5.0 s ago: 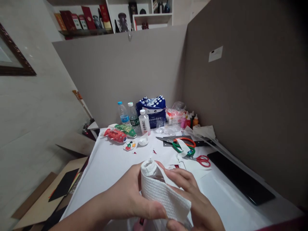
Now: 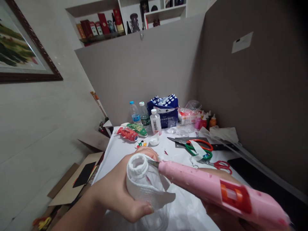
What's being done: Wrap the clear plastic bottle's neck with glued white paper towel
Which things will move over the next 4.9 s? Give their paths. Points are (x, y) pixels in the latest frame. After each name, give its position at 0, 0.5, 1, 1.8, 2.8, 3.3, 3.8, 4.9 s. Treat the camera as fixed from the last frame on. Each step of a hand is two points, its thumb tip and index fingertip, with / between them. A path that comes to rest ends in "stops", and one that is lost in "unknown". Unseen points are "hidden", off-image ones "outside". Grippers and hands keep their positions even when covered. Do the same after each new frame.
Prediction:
clear plastic bottle with white paper towel neck: (146, 191) (146, 191) (146, 189) (145, 192) (150, 202) (148, 207) (150, 203) (146, 204)
pink hot glue gun: (226, 194) (231, 201) (251, 175) (188, 198) stops
left hand: (152, 216)/(156, 172) (151, 217)/(155, 171) (149, 211)/(154, 166) (148, 217)/(153, 167) outside/(159, 181) outside/(184, 193) outside/(160, 181) outside/(161, 188)
right hand: (199, 202)/(185, 178) (210, 219)/(197, 183) (241, 180)/(215, 180) (173, 189)/(163, 173) unknown

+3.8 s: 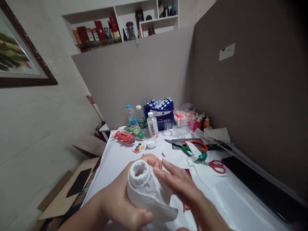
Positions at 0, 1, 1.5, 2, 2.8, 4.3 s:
clear plastic bottle with white paper towel neck: (148, 198) (144, 199) (153, 200) (154, 199) (154, 197) (153, 197)
left hand: outside/(156, 177) outside/(158, 184) outside/(160, 189) outside/(168, 191) outside/(172, 194) outside/(168, 202)
right hand: outside/(163, 179) (151, 225)/(166, 230) unknown

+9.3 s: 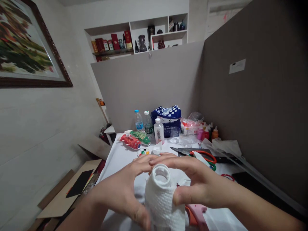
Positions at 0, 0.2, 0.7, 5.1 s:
clear plastic bottle with white paper towel neck: (162, 200) (165, 195) (163, 191) (163, 193)
pink hot glue gun: (196, 214) (196, 214) (196, 214) (233, 186)
left hand: outside/(170, 169) (173, 227)/(174, 160) (174, 189)/(174, 167) (164, 201)/(171, 179)
right hand: (174, 205)/(156, 168) (174, 202)/(157, 168) (170, 180)/(163, 159) (228, 189)/(220, 206)

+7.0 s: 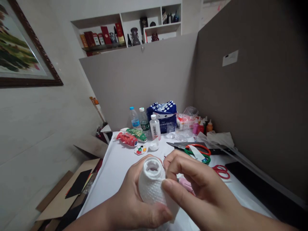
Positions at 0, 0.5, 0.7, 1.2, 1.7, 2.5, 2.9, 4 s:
clear plastic bottle with white paper towel neck: (154, 191) (154, 190) (154, 188) (155, 191) (155, 192) (174, 186) (168, 184) (158, 186)
left hand: (175, 217)/(163, 181) (169, 213)/(164, 183) (166, 203)/(166, 173) (163, 207)/(162, 180) (167, 208)/(164, 177) outside/(173, 159) outside/(188, 197) (153, 155)/(167, 164)
right hand: (167, 178)/(176, 194) (163, 177)/(176, 189) (160, 174)/(177, 172) (152, 188)/(162, 167) (175, 143)/(177, 154) (167, 178)/(172, 133) (172, 176)/(171, 135) (171, 176)/(168, 169)

